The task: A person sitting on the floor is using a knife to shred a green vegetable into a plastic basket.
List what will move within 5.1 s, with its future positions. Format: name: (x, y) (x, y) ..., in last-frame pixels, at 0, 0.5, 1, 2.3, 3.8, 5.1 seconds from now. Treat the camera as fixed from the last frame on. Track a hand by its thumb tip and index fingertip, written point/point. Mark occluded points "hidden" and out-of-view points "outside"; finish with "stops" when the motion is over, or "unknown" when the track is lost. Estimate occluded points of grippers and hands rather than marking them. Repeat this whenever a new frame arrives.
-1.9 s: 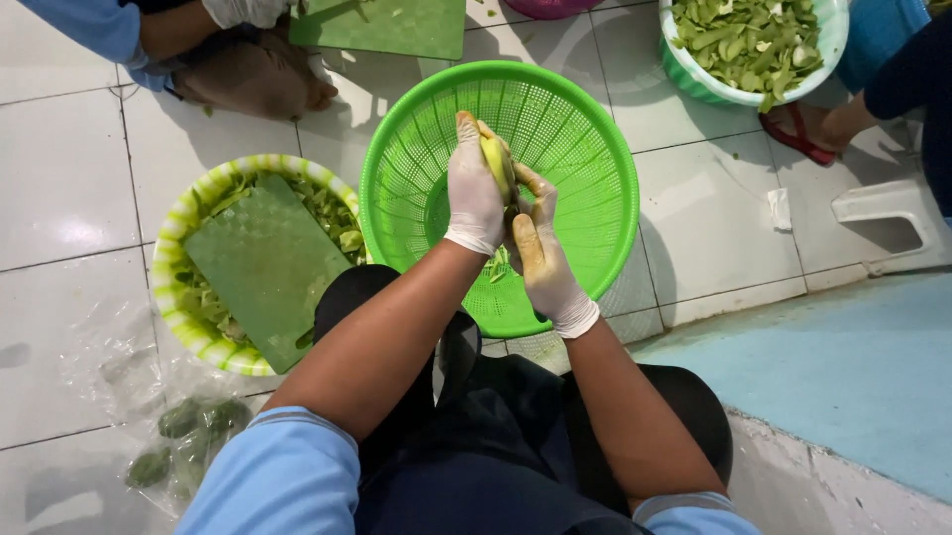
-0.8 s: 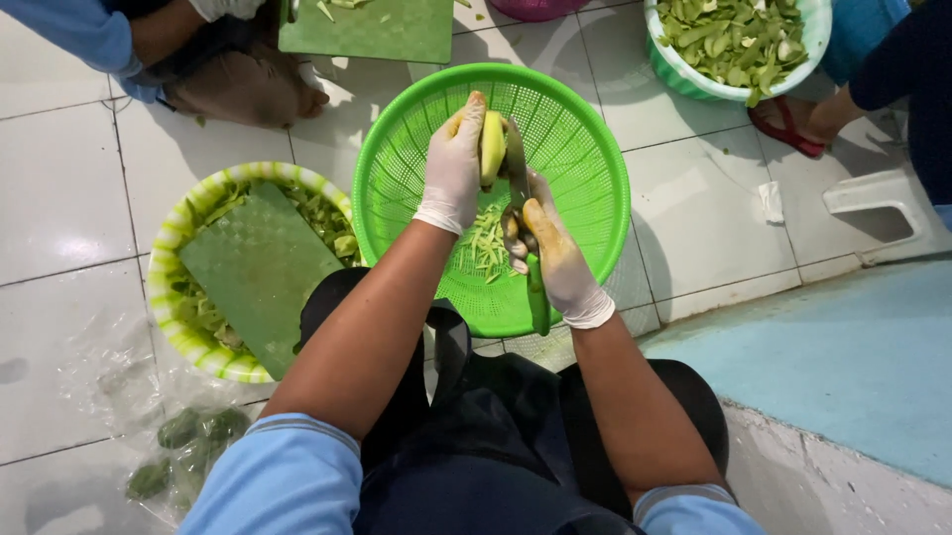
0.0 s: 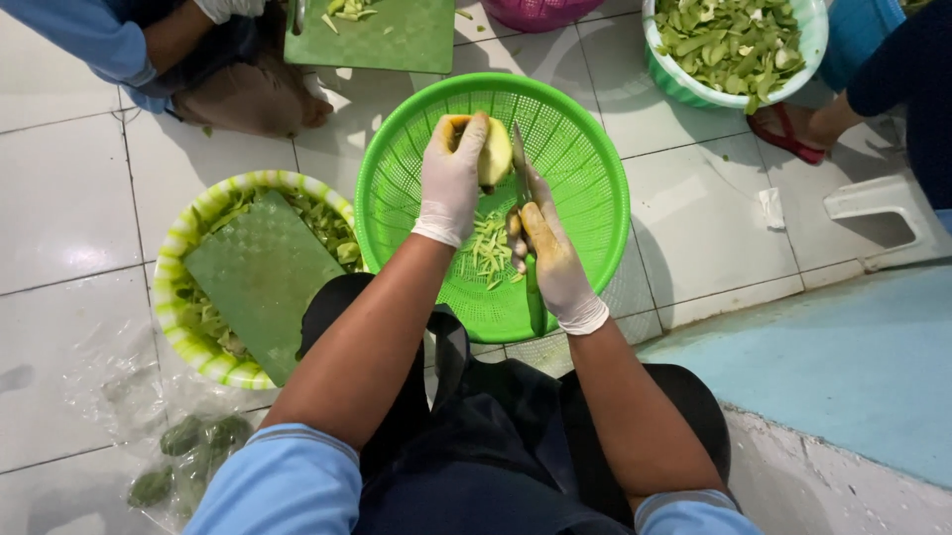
green-handled knife: (528, 223) (513, 212) (517, 243) (494, 245) (528, 236) (494, 224)
peeled pale green vegetable: (491, 152) (477, 151) (464, 177) (465, 173) (498, 198) (475, 173)
left hand: (484, 113)/(485, 126) (483, 155)/(474, 118) (460, 164)/(456, 148) (424, 139)/(452, 170) (505, 161)/(508, 185) (457, 143)/(467, 146)
right hand: (534, 204)/(529, 168) (506, 206)/(511, 156) (506, 198)/(496, 172) (497, 219)/(492, 178) (511, 199)/(504, 173) (493, 231)/(496, 178)

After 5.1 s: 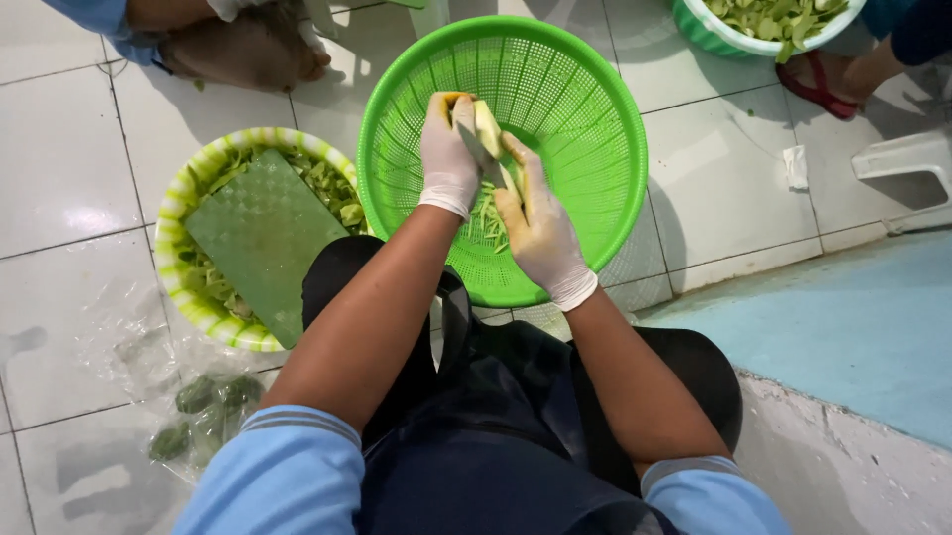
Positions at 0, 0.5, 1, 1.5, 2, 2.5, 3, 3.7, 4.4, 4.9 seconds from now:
green-handled knife: (504, 190) (510, 186) (538, 204) (520, 184) (535, 190) (509, 188) (543, 183) (520, 177) (563, 219) (571, 183)
peeled pale green vegetable: (483, 134) (497, 148) (505, 152) (507, 149) (516, 175) (497, 142) (523, 180) (513, 155) (492, 136) (483, 125)
left hand: (464, 100)/(475, 103) (488, 114)/(493, 129) (495, 117)/(502, 129) (493, 117)/(504, 129) (513, 146)/(517, 157) (491, 106)/(493, 130) (530, 150)/(532, 163) (505, 124)/(522, 128) (483, 98)/(490, 118) (472, 91)/(493, 108)
right hand: (503, 198)/(507, 138) (505, 183)/(512, 142) (528, 157)/(525, 141) (515, 186)/(520, 130) (523, 155)/(523, 137) (497, 178)/(510, 126) (531, 146)/(535, 138) (517, 169)/(520, 135) (556, 155)/(551, 151) (559, 149)/(543, 140)

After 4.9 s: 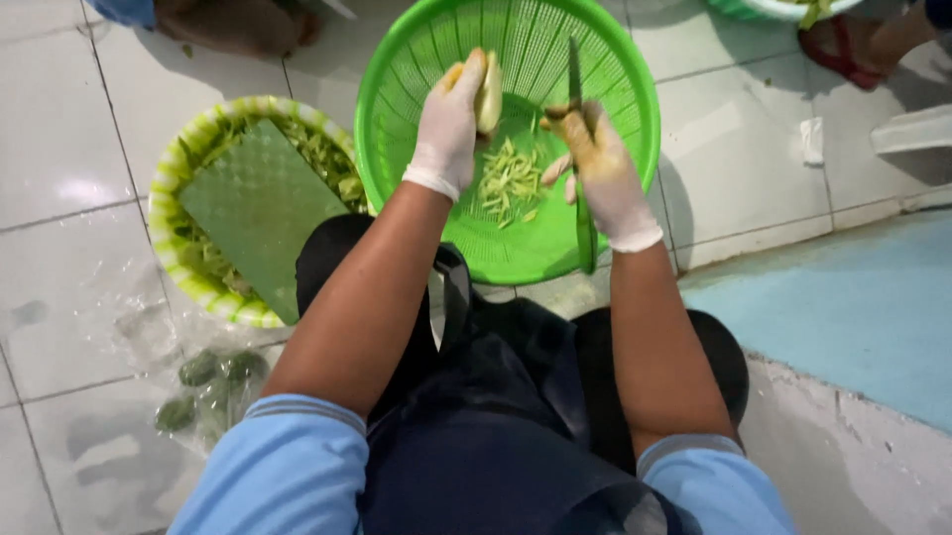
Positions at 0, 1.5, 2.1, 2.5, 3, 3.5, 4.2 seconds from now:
green-handled knife: (580, 156) (589, 102) (603, 136) (574, 159) (557, 174) (527, 190) (526, 185)
left hand: (475, 55)/(497, 75) (480, 57)/(496, 54) (486, 57)/(496, 46) (460, 62)/(487, 48) (448, 46)/(486, 62) (451, 40)/(469, 58) (446, 40)/(489, 50)
right hand: (568, 119)/(551, 109) (589, 108)/(571, 95) (637, 98)/(612, 96) (586, 120)/(568, 120) (562, 141)/(538, 108) (508, 170)/(504, 107) (532, 158)/(513, 116)

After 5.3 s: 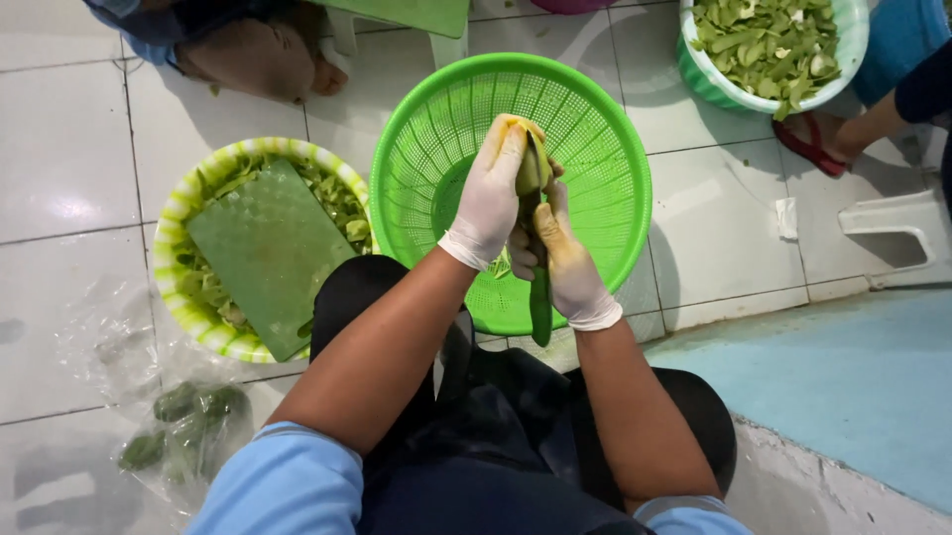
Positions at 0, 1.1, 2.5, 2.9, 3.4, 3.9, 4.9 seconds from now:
green-handled knife: (538, 238) (548, 228) (559, 223) (530, 207) (561, 226) (534, 211) (575, 229)
peeled pale green vegetable: (528, 160) (533, 176) (533, 188) (508, 153) (543, 188) (514, 154) (531, 174)
left hand: (519, 126)/(545, 140) (530, 141)/(533, 167) (536, 156)/(542, 178) (489, 116)/(502, 112) (557, 165)/(560, 169) (502, 122)/(513, 120) (528, 142)/(555, 168)
right hand: (545, 201)/(530, 179) (549, 195)/(543, 167) (564, 182)/(558, 168) (521, 207)/(523, 163) (549, 178)/(549, 160) (532, 209)/(534, 165) (573, 179)/(570, 152)

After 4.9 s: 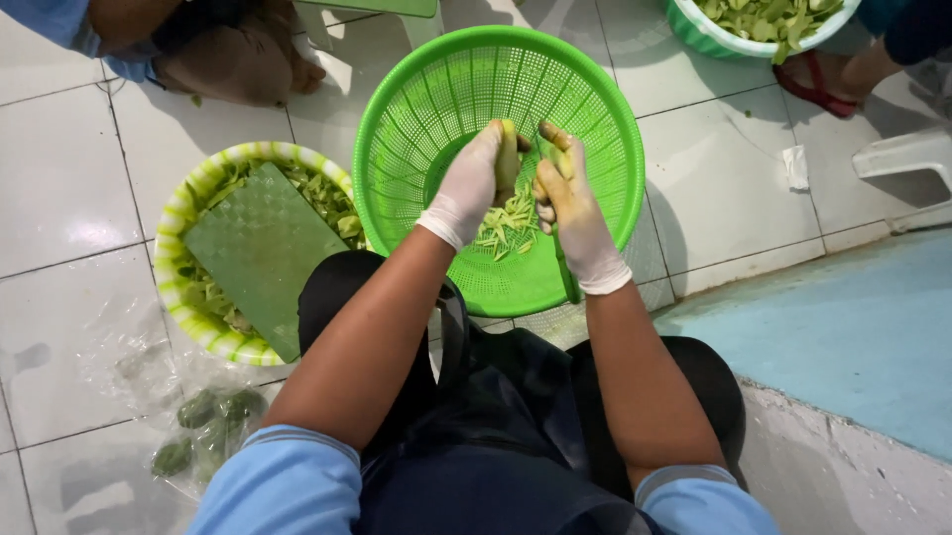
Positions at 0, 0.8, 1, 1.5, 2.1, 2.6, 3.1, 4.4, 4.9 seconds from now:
green-handled knife: (553, 208) (508, 194) (509, 195) (514, 182) (551, 202) (552, 205) (545, 206) (520, 216) (522, 216)
peeled pale green vegetable: (506, 155) (490, 136) (492, 138) (507, 157) (516, 162) (497, 143) (508, 137) (486, 137) (497, 150)
left hand: (498, 122)/(530, 146) (471, 105)/(499, 128) (475, 107)/(493, 126) (497, 126)/(510, 167) (509, 134)/(530, 153) (489, 121)/(521, 124) (503, 138)/(514, 115) (473, 106)/(480, 97) (486, 119)/(502, 120)
right hand: (545, 157)/(542, 128) (502, 197)/(505, 151) (504, 192)/(512, 139) (514, 183)/(520, 143) (558, 148)/(543, 148) (553, 163)/(538, 147) (551, 160)/(535, 133) (511, 186)/(507, 133) (518, 175)/(514, 143)

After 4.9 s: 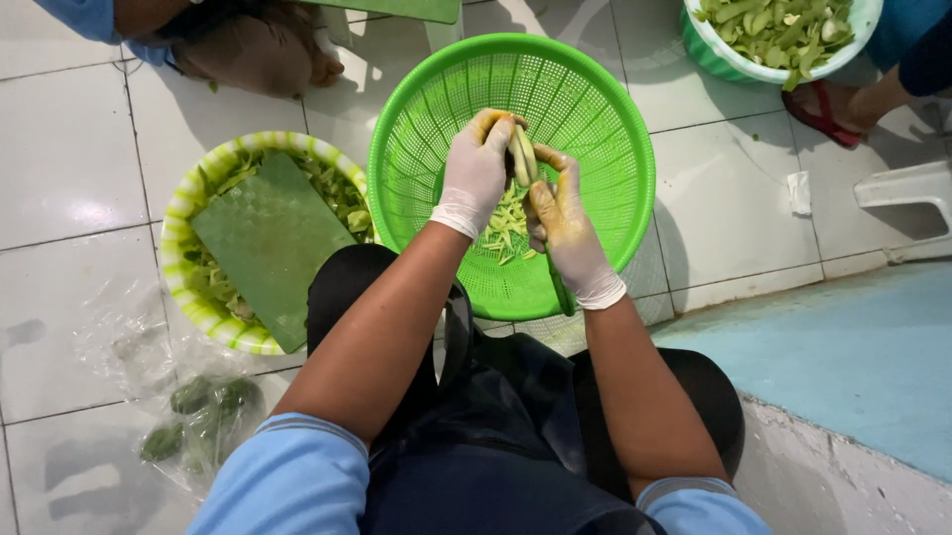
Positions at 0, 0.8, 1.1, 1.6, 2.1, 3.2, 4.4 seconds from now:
green-handled knife: (541, 220) (542, 221) (545, 222) (553, 222) (585, 204) (552, 194) (551, 197)
left hand: (510, 123)/(526, 125) (509, 135)/(535, 138) (508, 138)/(533, 139) (530, 164)/(540, 130) (515, 142)/(540, 132) (546, 162)/(539, 147) (539, 163)/(539, 149)
right hand: (541, 178)/(537, 148) (533, 186)/(532, 156) (536, 185)/(534, 157) (551, 177)/(547, 155) (593, 166)/(574, 138) (541, 178)/(566, 133) (543, 170)/(554, 133)

